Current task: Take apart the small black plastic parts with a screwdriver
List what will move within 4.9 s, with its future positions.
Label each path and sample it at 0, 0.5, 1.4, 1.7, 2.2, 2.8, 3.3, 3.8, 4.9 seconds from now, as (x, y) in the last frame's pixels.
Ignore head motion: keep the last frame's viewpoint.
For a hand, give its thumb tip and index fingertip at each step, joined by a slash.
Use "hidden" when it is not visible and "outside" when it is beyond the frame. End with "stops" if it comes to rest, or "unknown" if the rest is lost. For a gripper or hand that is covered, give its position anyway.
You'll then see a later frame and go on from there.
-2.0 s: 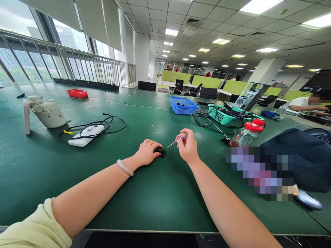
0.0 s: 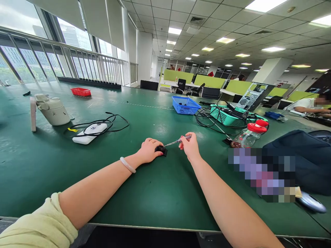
right hand: (179, 135)/(185, 135) (178, 135)/(182, 133) (176, 136)/(179, 132) (180, 138)/(184, 135) (177, 136)/(180, 132) (178, 138)/(184, 135) (174, 140)/(179, 135) (182, 137)/(186, 133) (177, 138)/(180, 134)

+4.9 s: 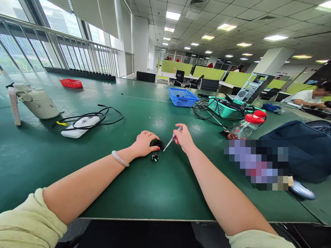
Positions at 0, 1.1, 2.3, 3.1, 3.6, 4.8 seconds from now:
clear-handled screwdriver: (173, 138) (161, 139) (177, 131) (179, 130) (176, 131) (177, 133)
black plastic housing: (158, 144) (156, 145) (158, 144) (158, 158) (68, 145) (63, 144)
round black plastic insert: (155, 158) (155, 158) (155, 158) hidden hidden (53, 148)
left hand: (158, 148)/(159, 142) (158, 148)/(161, 146) (148, 139)/(152, 139) (156, 161)/(163, 158) (72, 143)/(78, 138) (53, 133)/(56, 133)
right hand: (173, 130)/(176, 126) (160, 140)/(154, 134) (179, 126)/(183, 121) (181, 125)/(184, 121) (177, 126)/(179, 122) (178, 127)/(181, 122)

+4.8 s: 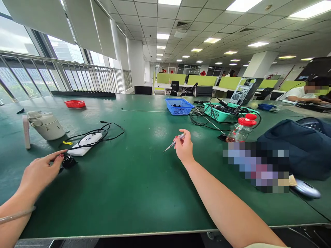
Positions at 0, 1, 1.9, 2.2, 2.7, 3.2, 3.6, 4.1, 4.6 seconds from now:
black plastic housing: (69, 162) (69, 161) (70, 162) (70, 163) (70, 163) (72, 160) (73, 161) (87, 157) (159, 156)
round black plastic insert: (61, 167) (61, 168) (61, 168) (59, 170) (46, 163) hidden hidden hidden hidden
left hand: (61, 153)/(63, 152) (60, 155)/(69, 153) (63, 158)/(72, 154) (57, 157)/(63, 151) (56, 159)/(54, 156) (76, 157)/(75, 153) (79, 158)/(77, 154) (89, 156)/(90, 151) (159, 156)/(163, 153)
right hand: (176, 136)/(178, 131) (176, 136)/(178, 130) (177, 136)/(178, 131) (177, 136)/(179, 131) (176, 136)/(179, 130) (176, 136)/(178, 131) (176, 136)/(178, 130) (170, 139)/(172, 131) (166, 142)/(165, 137)

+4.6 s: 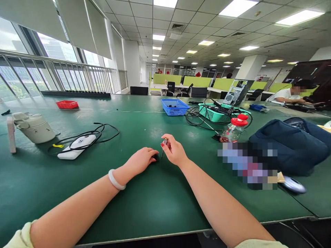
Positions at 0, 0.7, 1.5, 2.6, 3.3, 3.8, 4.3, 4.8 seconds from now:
clear-handled screwdriver: (165, 143) (167, 145) (168, 143) (167, 145) (164, 151) (166, 144) (160, 145) (165, 144)
round black plastic insert: hidden hidden hidden hidden (155, 165) (157, 175) stops
right hand: (161, 143)/(161, 139) (161, 141)/(168, 139) (167, 136)/(173, 133) (168, 139)/(170, 141) (163, 142)/(165, 143) (166, 136)/(169, 136) (158, 146)/(156, 141) (164, 140)/(166, 135)

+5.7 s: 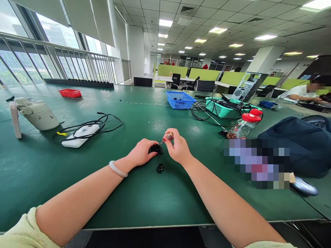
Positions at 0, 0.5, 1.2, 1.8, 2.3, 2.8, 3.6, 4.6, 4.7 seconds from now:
clear-handled screwdriver: (167, 138) (167, 137) (177, 135) (179, 134) (176, 136) stops
black plastic housing: (157, 149) (157, 148) (157, 151) (145, 162) (109, 157) (71, 152) stops
round black plastic insert: (160, 168) (160, 168) (160, 168) hidden hidden (58, 157) (56, 150) hidden hidden
left hand: (156, 153)/(159, 146) (157, 151)/(160, 144) (162, 154)/(162, 146) (145, 168)/(149, 160) unknown
right hand: (164, 137)/(165, 135) (164, 136)/(166, 137) (178, 127)/(181, 129) (180, 126)/(182, 129) (176, 128)/(178, 131) stops

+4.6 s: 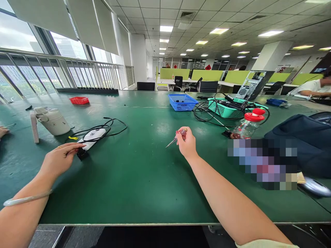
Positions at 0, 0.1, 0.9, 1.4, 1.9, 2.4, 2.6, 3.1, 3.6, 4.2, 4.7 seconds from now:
black plastic housing: (82, 154) (83, 154) (82, 154) (83, 154) (84, 151) (83, 151) (84, 151) (88, 155) (83, 153) (160, 153) (160, 152)
left hand: (76, 147)/(83, 146) (77, 148)/(84, 146) (78, 151)/(75, 144) (70, 155)/(68, 150) (90, 149)/(89, 141) (90, 150)/(88, 143) (91, 149)/(89, 144) (96, 152)/(94, 148) (94, 152)/(87, 152) (163, 160)/(161, 149) (161, 156)/(164, 150)
right hand: (176, 131)/(178, 133) (176, 131)/(179, 133) (176, 131)/(178, 133) (175, 132)/(178, 133) (174, 132)/(177, 133) (174, 132)/(177, 133) (174, 132)/(177, 133) (174, 132)/(176, 134) (174, 132)/(177, 134) (177, 128)/(182, 140) (168, 135)/(173, 147)

